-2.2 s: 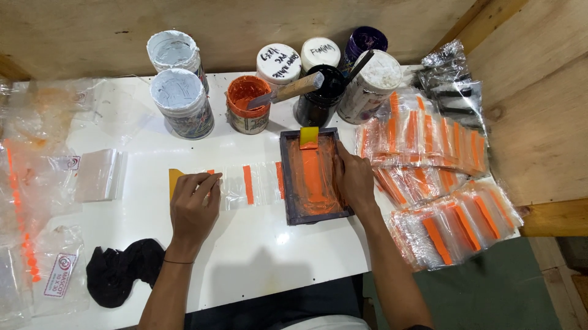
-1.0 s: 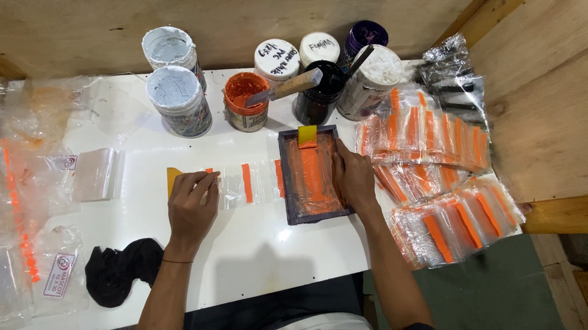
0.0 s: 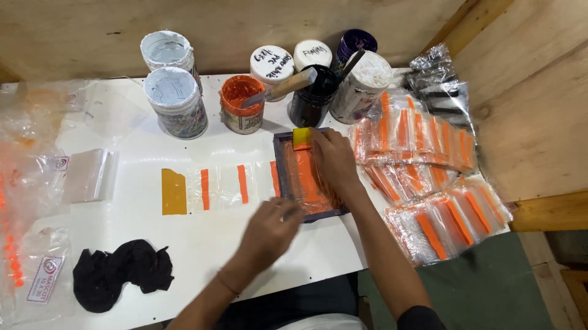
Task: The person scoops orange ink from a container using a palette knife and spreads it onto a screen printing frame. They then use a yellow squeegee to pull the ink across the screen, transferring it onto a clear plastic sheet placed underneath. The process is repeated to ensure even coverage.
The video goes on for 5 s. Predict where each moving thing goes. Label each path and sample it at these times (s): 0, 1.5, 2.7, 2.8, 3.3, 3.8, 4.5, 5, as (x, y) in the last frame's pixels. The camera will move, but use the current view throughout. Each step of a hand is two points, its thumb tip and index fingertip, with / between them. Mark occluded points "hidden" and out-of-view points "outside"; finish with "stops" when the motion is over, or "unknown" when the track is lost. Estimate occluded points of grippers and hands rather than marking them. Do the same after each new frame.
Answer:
yellow squeegee: (302, 138) (304, 168) (314, 195) (316, 188) (304, 144) (303, 142) (306, 138) (306, 138)
left hand: (301, 217)/(303, 213) (311, 224)/(318, 214) (305, 222)/(313, 219) (303, 220)/(313, 220) (304, 221)/(313, 220) (304, 221)/(314, 221) (261, 185)/(264, 184) (186, 169)/(186, 163)
right hand: (313, 142)/(311, 136) (317, 174)/(307, 166) (327, 199)/(317, 193) (321, 194)/(318, 185) (314, 145)/(306, 138) (313, 141)/(307, 121) (329, 149)/(332, 137) (330, 151)/(332, 138)

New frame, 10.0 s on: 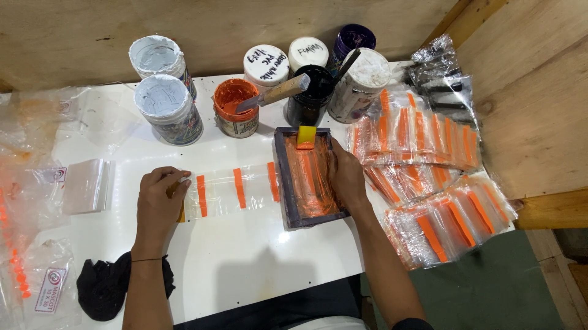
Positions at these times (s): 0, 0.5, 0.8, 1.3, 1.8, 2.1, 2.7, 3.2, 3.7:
dark wooden screen printing frame: (311, 177) (310, 177) (310, 177) (311, 178) (289, 212) (270, 247) (270, 255) stops
right hand: (330, 153)/(330, 139) (330, 153)/(329, 139) (330, 152)/(329, 139) (329, 153)/(329, 139) (287, 171)/(282, 156) (247, 215)/(232, 207) (242, 231)/(228, 227) (284, 181)/(276, 174) (312, 165)/(310, 157)

